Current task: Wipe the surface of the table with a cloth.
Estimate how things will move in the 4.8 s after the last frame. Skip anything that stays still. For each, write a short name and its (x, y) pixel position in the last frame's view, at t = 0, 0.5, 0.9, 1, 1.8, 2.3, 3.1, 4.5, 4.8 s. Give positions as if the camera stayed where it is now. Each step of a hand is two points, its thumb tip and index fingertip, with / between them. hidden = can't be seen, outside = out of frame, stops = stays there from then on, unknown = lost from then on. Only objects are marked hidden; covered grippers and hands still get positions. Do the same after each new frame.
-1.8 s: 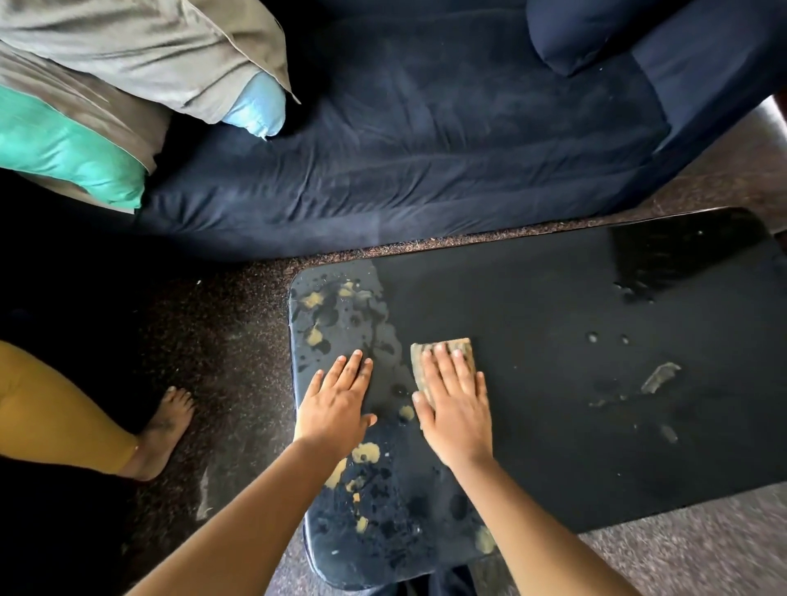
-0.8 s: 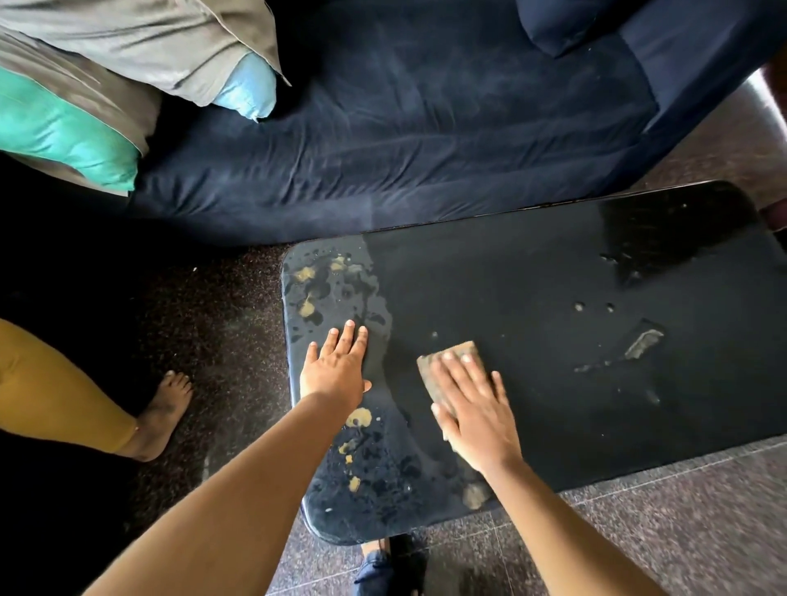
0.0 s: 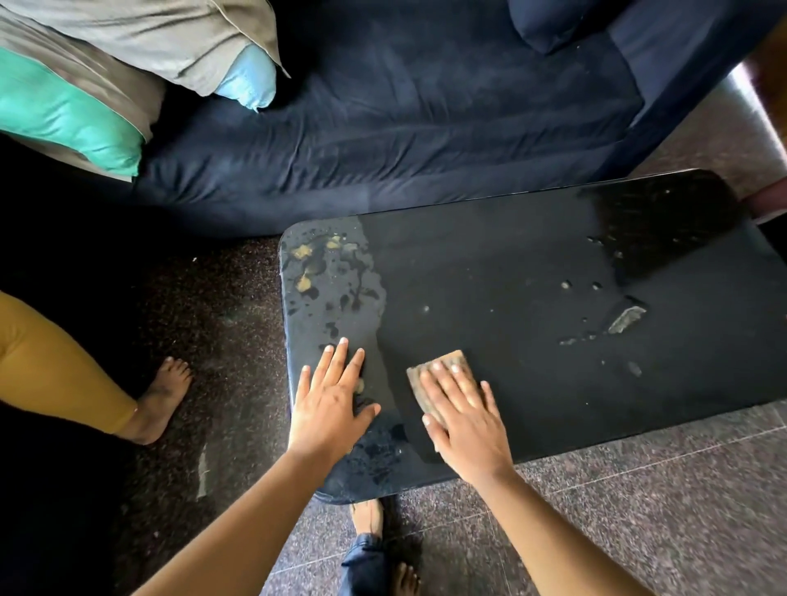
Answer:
brown checkered cloth: (441, 382) (446, 397) (467, 407) (438, 418) (442, 430) (400, 430) (400, 426) (334, 394) (331, 385)
left hand: (378, 395)/(356, 339) (372, 455)/(305, 384) (371, 456)/(299, 390) (372, 456)/(301, 388) (373, 457)/(300, 391) (352, 465)/(292, 395) (295, 443)/(290, 396) (264, 406)/(274, 374) (260, 407)/(268, 376)
right hand: (430, 417)/(429, 374) (423, 426)/(434, 384) (437, 431)/(454, 392) (413, 452)/(423, 405) (414, 456)/(430, 411) (371, 461)/(386, 409) (377, 452)/(382, 405) (316, 425)/(313, 379) (308, 412)/(311, 366)

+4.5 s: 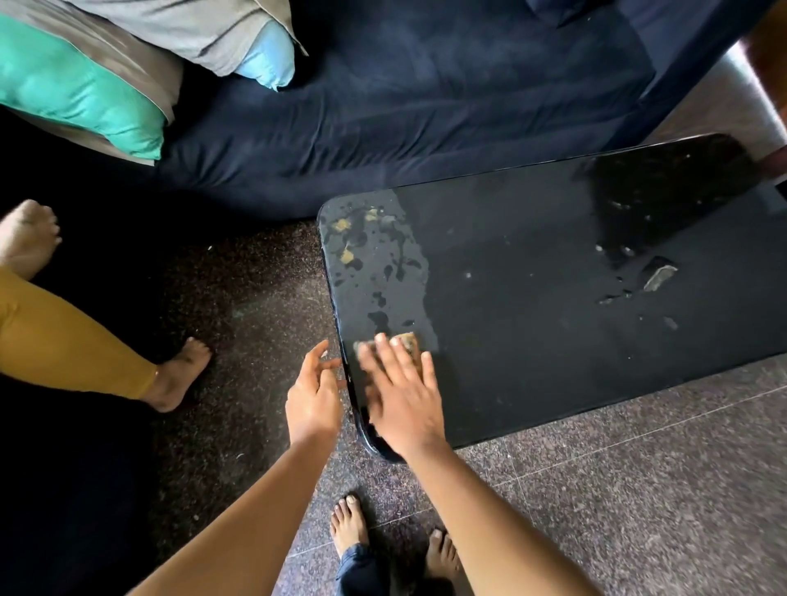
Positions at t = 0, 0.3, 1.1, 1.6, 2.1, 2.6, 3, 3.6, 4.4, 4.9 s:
brown checkered cloth: (390, 359) (386, 351) (409, 320) (390, 320) (420, 361) (375, 379) (350, 308) (357, 281) (418, 248) (383, 242)
left hand: (327, 371)/(333, 340) (323, 372)/(326, 343) (330, 357)/(328, 328) (326, 338)/(328, 316) (320, 345)/(327, 322) (312, 340)/(324, 321) (315, 324)/(317, 305) (343, 325)/(326, 299) (351, 316)/(326, 286) (353, 327)/(342, 304)
right hand: (374, 390)/(369, 345) (366, 377)/(365, 332) (397, 343)/(390, 304) (379, 347)/(374, 308) (413, 394)/(402, 355) (352, 415)/(351, 370) (338, 343)/(329, 305) (349, 311)/(337, 279) (398, 264)/(405, 230) (372, 266)/(364, 237)

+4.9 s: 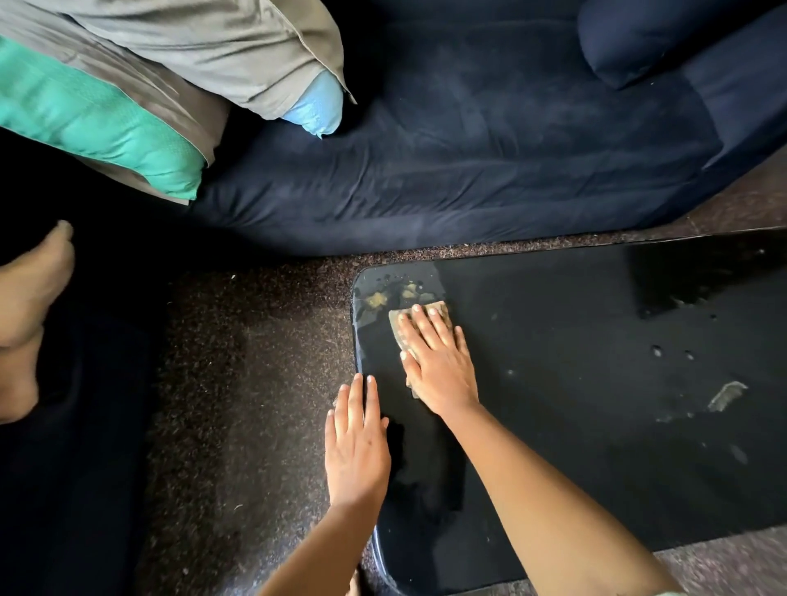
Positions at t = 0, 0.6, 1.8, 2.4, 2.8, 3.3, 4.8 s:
brown checkered cloth: (421, 328) (369, 329) (423, 293) (451, 270) (394, 275) (394, 269) (422, 325)
left hand: (379, 423)/(368, 391) (401, 437)/(401, 400) (446, 432)/(386, 360) (447, 439)/(387, 361) (445, 440)/(387, 362) (447, 436)/(386, 358) (318, 353)/(344, 355)
right hand: (406, 355)/(400, 318) (370, 357)/(347, 331) (410, 318)/(406, 281) (429, 283)/(441, 249) (390, 297)/(382, 262) (381, 292)/(379, 257) (419, 313)/(417, 329)

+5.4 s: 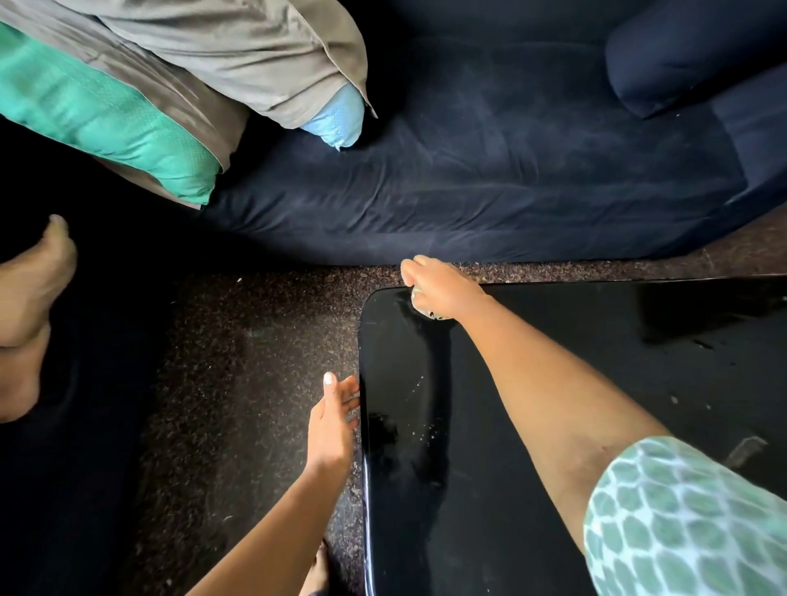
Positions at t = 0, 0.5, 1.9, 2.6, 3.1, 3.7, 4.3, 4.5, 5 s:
brown checkered cloth: (425, 304) (424, 298) (398, 451) (402, 359) (446, 308) (496, 345) (368, 532) (503, 578) outside
left hand: (328, 374)/(358, 376) (330, 375)/(356, 378) (321, 399)/(349, 397) (326, 353)/(348, 351) (332, 341)/(353, 344) (319, 377)/(351, 380) (300, 478)/(344, 470) (327, 521)/(368, 514) (327, 580)/(376, 577)
right hand: (427, 292)/(416, 287) (418, 303)/(415, 286) (404, 467)/(389, 460) (402, 379)/(393, 352) (446, 318)/(437, 321) (510, 359)/(502, 358) (370, 546)/(357, 554) (514, 590)/outside outside

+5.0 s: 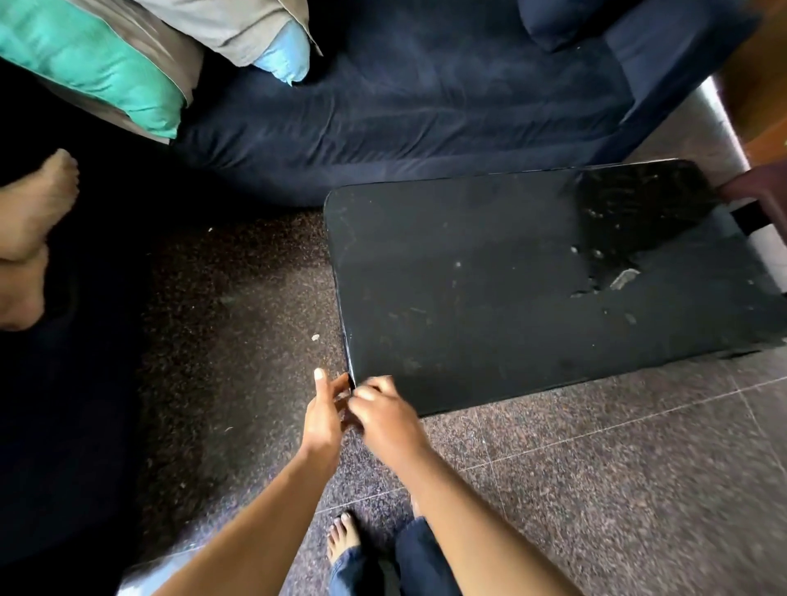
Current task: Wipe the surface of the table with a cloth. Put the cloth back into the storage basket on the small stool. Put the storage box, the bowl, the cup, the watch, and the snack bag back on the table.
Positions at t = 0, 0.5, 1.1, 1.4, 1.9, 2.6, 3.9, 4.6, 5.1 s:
brown checkered cloth: (365, 402) (342, 343) (419, 279) (614, 278) outside outside outside stops
left hand: (319, 371)/(357, 376) (294, 351)/(328, 360) (375, 265)/(408, 286) (619, 243)/(619, 246) outside outside outside outside outside
right hand: (362, 417)/(350, 410) (345, 344)/(340, 348) (429, 294)/(419, 255) (626, 295)/(653, 222) outside outside outside outside outside

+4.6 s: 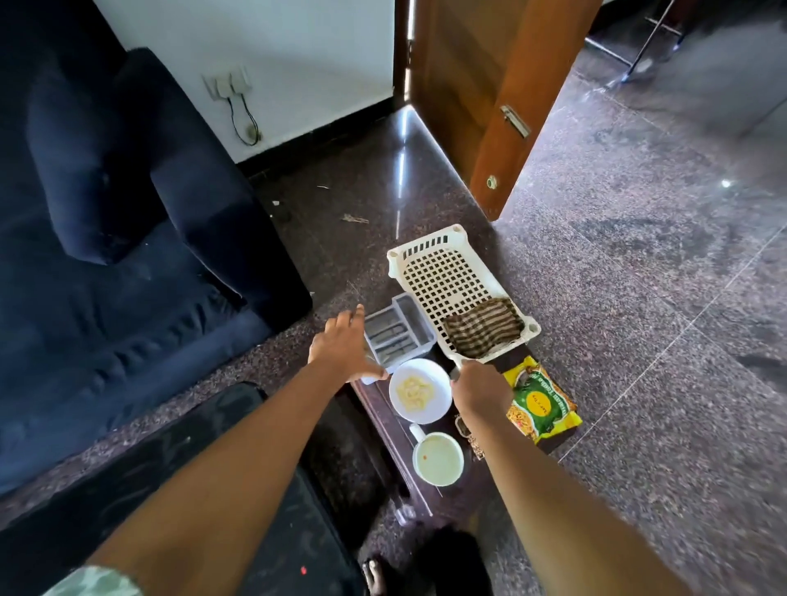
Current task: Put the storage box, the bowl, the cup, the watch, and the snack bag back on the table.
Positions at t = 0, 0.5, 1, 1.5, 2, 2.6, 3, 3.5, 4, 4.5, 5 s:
gray plastic compartment storage box: (391, 337) (381, 327) (244, 379) outside outside outside outside outside outside outside hidden
white bowl with yellow food: (419, 391) (415, 379) (346, 423) outside outside outside outside outside outside outside hidden
left hand: (388, 377)/(358, 303) (378, 364)/(341, 298) (235, 437)/(177, 356) outside outside outside outside outside outside outside (333, 576)/(321, 519)
right hand: (463, 375)/(464, 373) (455, 378)/(452, 377) (390, 405)/(398, 407) outside outside outside outside outside outside outside (391, 522)/(388, 505)

